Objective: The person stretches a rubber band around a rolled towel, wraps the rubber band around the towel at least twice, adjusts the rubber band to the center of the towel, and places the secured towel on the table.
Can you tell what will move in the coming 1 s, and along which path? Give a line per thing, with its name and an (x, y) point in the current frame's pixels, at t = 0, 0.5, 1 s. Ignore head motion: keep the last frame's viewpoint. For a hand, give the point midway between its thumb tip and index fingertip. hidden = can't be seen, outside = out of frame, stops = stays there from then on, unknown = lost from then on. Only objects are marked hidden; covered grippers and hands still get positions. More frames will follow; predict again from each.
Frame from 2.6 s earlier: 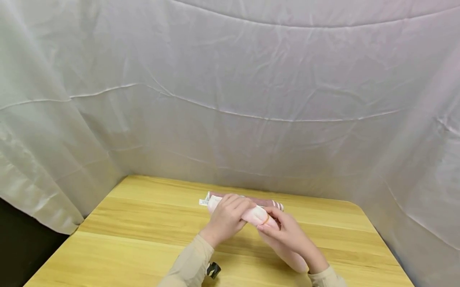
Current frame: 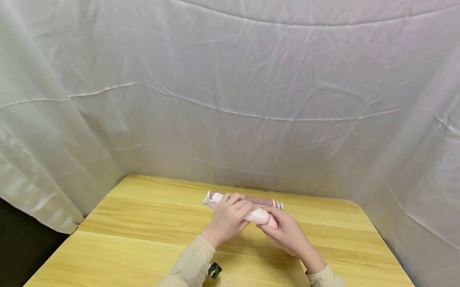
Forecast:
left hand: (255, 212) (262, 221) (253, 213)

